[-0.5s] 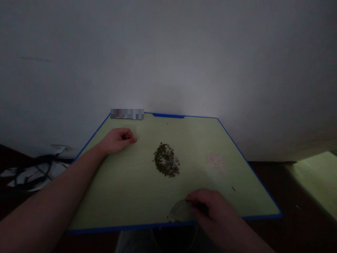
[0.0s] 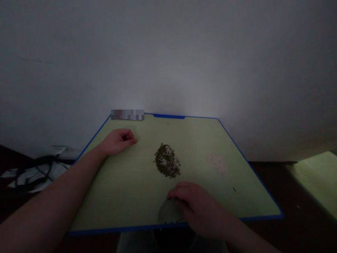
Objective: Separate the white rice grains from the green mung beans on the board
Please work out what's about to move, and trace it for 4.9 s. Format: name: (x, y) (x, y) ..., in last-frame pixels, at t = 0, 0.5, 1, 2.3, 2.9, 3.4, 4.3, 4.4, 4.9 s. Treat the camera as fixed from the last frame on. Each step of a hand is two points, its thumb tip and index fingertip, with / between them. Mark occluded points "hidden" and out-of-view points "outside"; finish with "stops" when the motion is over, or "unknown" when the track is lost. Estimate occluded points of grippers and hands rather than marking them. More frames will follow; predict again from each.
clear plastic protractor: (171, 212) (183, 215) (172, 193) (191, 185) (191, 183) (193, 181) (188, 173) (185, 173) (192, 162)
right hand: (180, 202)/(166, 202) (196, 208)/(185, 205) (176, 209)/(169, 202) (202, 196)/(193, 189) (201, 197)/(192, 189) (202, 193)/(194, 185) (196, 186)/(189, 178) (194, 185)/(186, 178) (202, 171)/(194, 165)

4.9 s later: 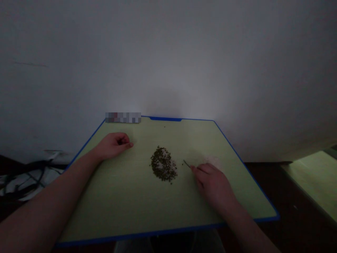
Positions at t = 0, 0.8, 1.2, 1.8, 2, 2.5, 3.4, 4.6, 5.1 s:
clear plastic protractor: (189, 166) (185, 181) (181, 188) (180, 186) (188, 180) (183, 180) (189, 176) (189, 171) (187, 178)
right hand: (198, 175)/(191, 168) (197, 189)/(189, 184) (191, 199)/(184, 193) (192, 197)/(185, 190) (199, 192)/(191, 185) (195, 190)/(187, 183) (202, 183)/(192, 178) (197, 180)/(190, 173) (200, 185)/(190, 180)

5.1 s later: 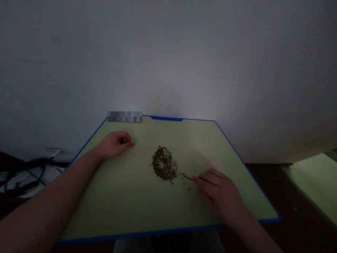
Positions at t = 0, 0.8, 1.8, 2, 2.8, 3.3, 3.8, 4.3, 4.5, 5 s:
clear plastic protractor: (189, 178) (189, 185) (188, 180) (189, 182) (180, 189) (177, 186) (170, 187) (172, 185) (170, 184) (175, 184)
right hand: (201, 186)/(191, 180) (204, 195)/(193, 189) (201, 185)/(191, 182) (202, 188)/(191, 185) (193, 195)/(182, 192) (187, 193)/(177, 189) (183, 193)/(172, 190) (183, 193)/(174, 190) (180, 192)/(171, 189) (187, 191)/(177, 189)

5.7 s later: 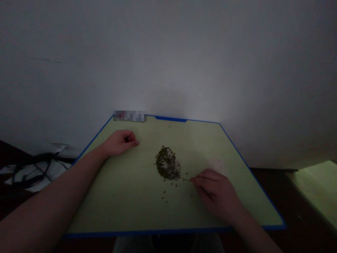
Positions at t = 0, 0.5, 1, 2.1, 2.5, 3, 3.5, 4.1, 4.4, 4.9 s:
clear plastic protractor: (190, 180) (195, 176) (185, 187) (171, 188) (205, 180) (183, 190) (152, 188) (170, 206) (177, 215) (181, 216)
small bunch of green mung beans: (167, 192) (167, 192) (167, 192) (167, 192) (167, 192) (171, 197) (166, 199) (174, 214) (176, 227) (179, 228)
right hand: (198, 185)/(189, 183) (207, 183)/(197, 180) (197, 193)/(186, 191) (182, 193)/(171, 190) (214, 187)/(206, 184) (192, 190)/(186, 186) (167, 184)/(153, 185) (180, 195)/(167, 196) (187, 204)/(175, 205) (191, 205)/(179, 205)

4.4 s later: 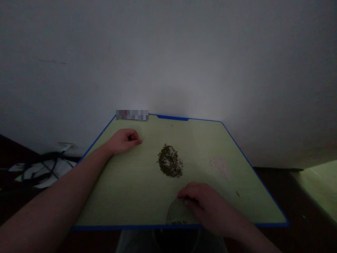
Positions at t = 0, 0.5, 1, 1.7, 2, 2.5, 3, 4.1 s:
clear plastic protractor: (179, 211) (182, 211) (179, 213) (184, 218) (205, 187) (190, 178) (198, 173) (192, 174)
right hand: (188, 201)/(176, 201) (192, 201)/(180, 202) (189, 203)/(177, 204) (197, 211)/(187, 209) (215, 196)/(206, 192) (203, 191)/(192, 184) (208, 184)/(199, 178) (202, 186)/(194, 180)

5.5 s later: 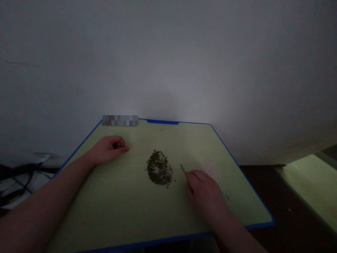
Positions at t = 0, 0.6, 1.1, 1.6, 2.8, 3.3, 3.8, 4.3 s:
clear plastic protractor: (184, 170) (193, 149) (171, 158) (185, 158) (188, 159) (200, 167) (190, 161) (184, 154)
right hand: (190, 180)/(184, 178) (199, 153)/(195, 153) (176, 151)/(171, 155) (188, 153)/(185, 156) (191, 153)/(188, 156) (200, 161)/(196, 165) (193, 156)/(189, 159) (186, 149)/(183, 151)

